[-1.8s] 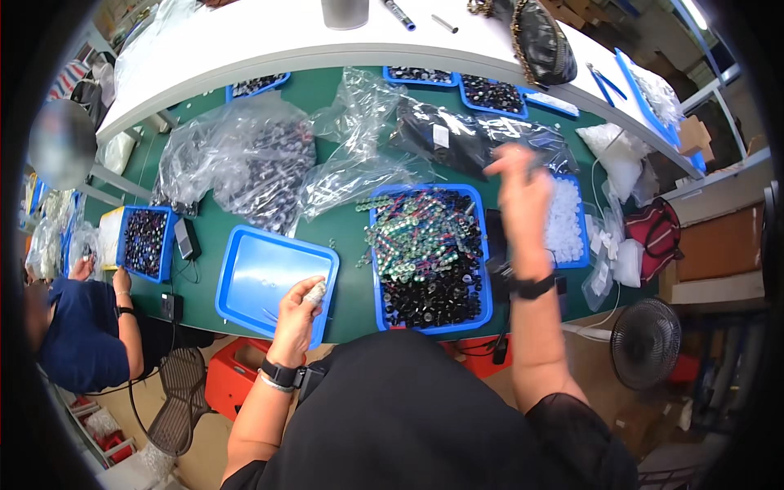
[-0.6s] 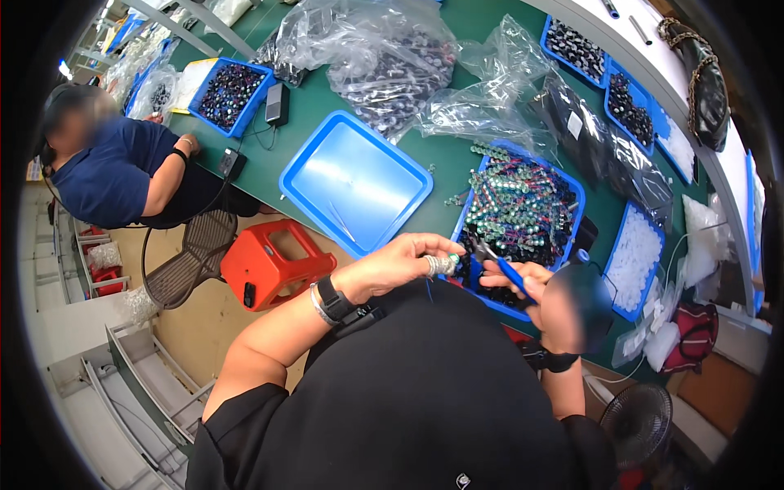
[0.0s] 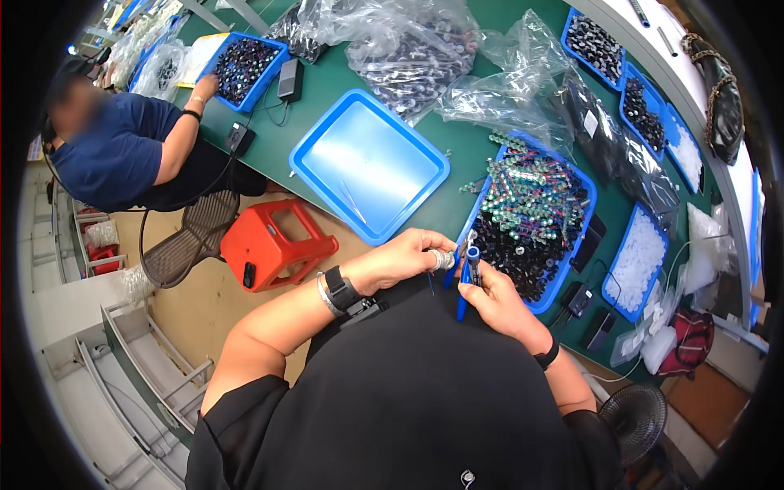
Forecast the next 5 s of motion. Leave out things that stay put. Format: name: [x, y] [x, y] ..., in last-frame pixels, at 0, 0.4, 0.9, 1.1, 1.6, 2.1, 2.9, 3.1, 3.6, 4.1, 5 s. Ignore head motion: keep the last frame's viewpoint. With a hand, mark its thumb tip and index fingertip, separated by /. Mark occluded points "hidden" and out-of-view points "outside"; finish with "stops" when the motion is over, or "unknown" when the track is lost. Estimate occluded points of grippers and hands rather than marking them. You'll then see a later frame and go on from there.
blue-handled cutting pliers: [463, 274] [464, 265] [470, 254] [468, 256] [460, 251] stops
black marker with blue end: [474, 262] [485, 253] [493, 255] [487, 259] [483, 260] [482, 262] [458, 274] [460, 272] [478, 265] stops
small round green circuit board with wires: [451, 256] [450, 244] [454, 228] [457, 231] [451, 236] [447, 235] [442, 238] [442, 241] [448, 240] stops
left hand: [451, 261]/[461, 256] [448, 248]/[456, 241] [451, 231]/[459, 226] [454, 234]/[461, 228] [445, 238]/[453, 232] [443, 238]/[448, 234] [435, 244]/[438, 246] stops
right hand: [461, 285]/[462, 279] [466, 268]/[463, 264] [475, 268]/[471, 255] [472, 270]/[469, 257] [470, 271]/[469, 255] [469, 272]/[459, 254] [457, 268]/[459, 242] [456, 274]/[457, 246] stops

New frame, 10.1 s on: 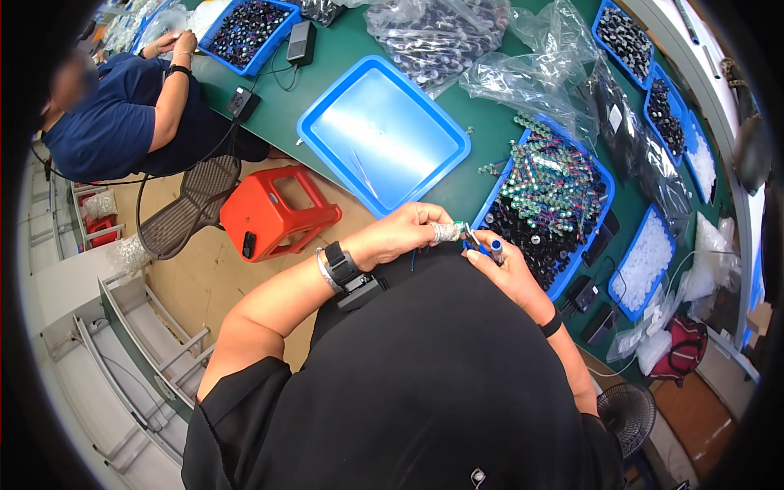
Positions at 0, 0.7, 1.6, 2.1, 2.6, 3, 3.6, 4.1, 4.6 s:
blue-handled cutting pliers: [475, 243] [508, 218] [697, 251] hidden [763, 219] stops
black marker with blue end: [497, 251] [532, 223] [718, 281] hidden hidden hidden [531, 236] [527, 220] [510, 216]
small round green circuit board with wires: [459, 228] [462, 233] [191, 101] hidden hidden hidden hidden hidden hidden
small round black cap with wired circuit board: hidden hidden hidden hidden [243, 108] [484, 191] [482, 220] [489, 215] hidden
left hand: [452, 232]/[454, 238] [456, 236]/[456, 242] [194, 97]/[193, 102] [221, 87]/[220, 90] [244, 82]/[246, 81] [473, 184]/[489, 187] [474, 214]/[488, 212] [481, 214]/[491, 208] [441, 177]/[446, 175]
right hand: [470, 255]/[467, 239] [486, 224]/[490, 217] [709, 252]/[694, 238] unknown

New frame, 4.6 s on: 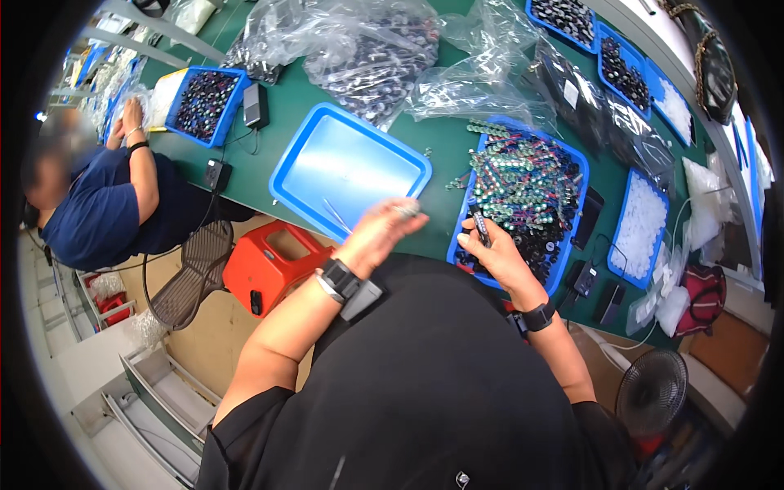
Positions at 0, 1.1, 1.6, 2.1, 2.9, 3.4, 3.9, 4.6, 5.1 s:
black marker with blue end: [480, 227] [481, 252] [539, 247] [535, 253] [537, 234] [525, 261] [587, 257] [562, 255] [544, 241]
left hand: [406, 206]/[412, 203] [450, 185]/[448, 177] [472, 166]/[463, 147] [451, 156]/[453, 142] [500, 196]/[504, 174] [484, 242]/[489, 231] [487, 241]/[486, 236] [496, 239]/[496, 229] [503, 246]/[506, 230]
right hand: [464, 235]/[465, 234] [481, 256]/[483, 249] [526, 240]/[524, 242] [526, 245]/[526, 247] [527, 230]/[536, 230] [519, 256]/[529, 247] [576, 246]/[574, 248] [553, 246]/[548, 244] [525, 245]/[519, 239]

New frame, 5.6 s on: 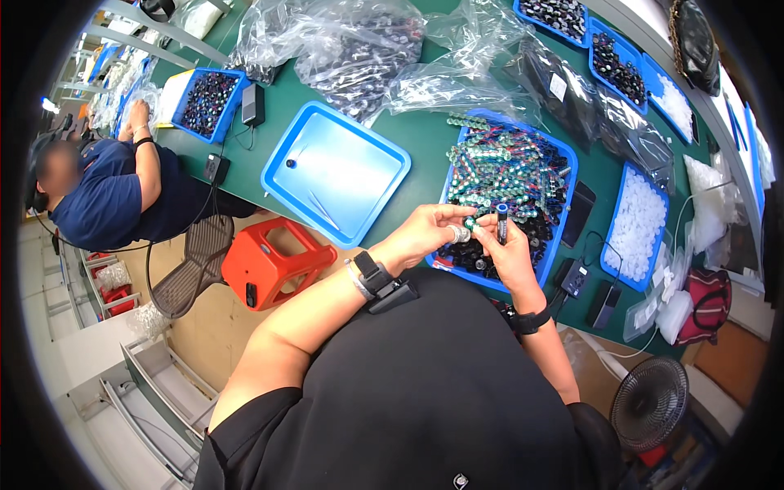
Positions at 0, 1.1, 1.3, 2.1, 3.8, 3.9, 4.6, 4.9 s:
black marker with blue end: [502, 224] [488, 223] [469, 229] [423, 215] [494, 226] [498, 227] [507, 233] [500, 219]
small round black cap with wired circuit board: [470, 223] [436, 196] [422, 213] [417, 214] [341, 160] [296, 137] stops
left hand: [465, 233]/[473, 213] [430, 194]/[430, 189] [416, 212]/[418, 209] [411, 222]/[413, 206] [365, 182]/[353, 164] [369, 181]/[359, 162] [457, 225]/[459, 216] [455, 210]/[459, 204]
right hand: [477, 229]/[477, 226] [470, 226]/[468, 229] [452, 234]/[451, 235] [426, 224]/[434, 220] [483, 241]/[482, 236] [488, 242]/[486, 236] [497, 244]/[495, 237] [491, 235]/[487, 227]

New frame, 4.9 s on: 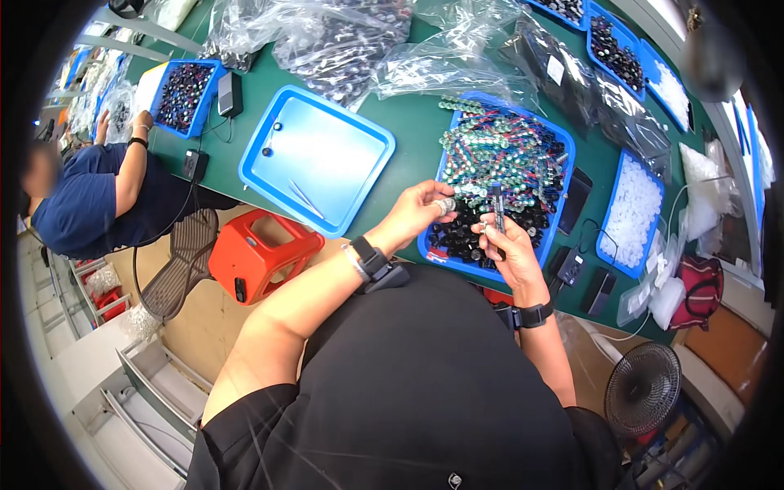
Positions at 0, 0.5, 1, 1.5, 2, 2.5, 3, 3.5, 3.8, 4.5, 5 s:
black marker with blue end: [499, 211] [486, 201] [486, 203] [487, 217] [494, 218] [481, 222] [603, 157] outside outside [332, 89] [458, 110]
small circuit board with red and blue wires: [454, 203] [465, 218] [457, 215] [454, 215] [450, 212] [451, 223] [438, 203] [428, 201] [425, 196] stops
left hand: [450, 201]/[454, 194] [457, 223]/[465, 206] [446, 210]/[453, 202] [444, 212]/[450, 203] [441, 211]/[446, 202] [443, 221]/[449, 212] [430, 201]/[434, 193] [417, 202]/[422, 193] [417, 195]/[421, 188] [415, 195]/[420, 190] [412, 198]/[417, 194]
right hand: [489, 227]/[484, 218] [476, 222]/[476, 215] [474, 223]/[469, 219] [476, 236]/[475, 238] [483, 239]/[483, 240] [466, 236]/[463, 238] [589, 166]/[584, 168] outside outside [335, 108]/[314, 72] [456, 133]/[454, 123]

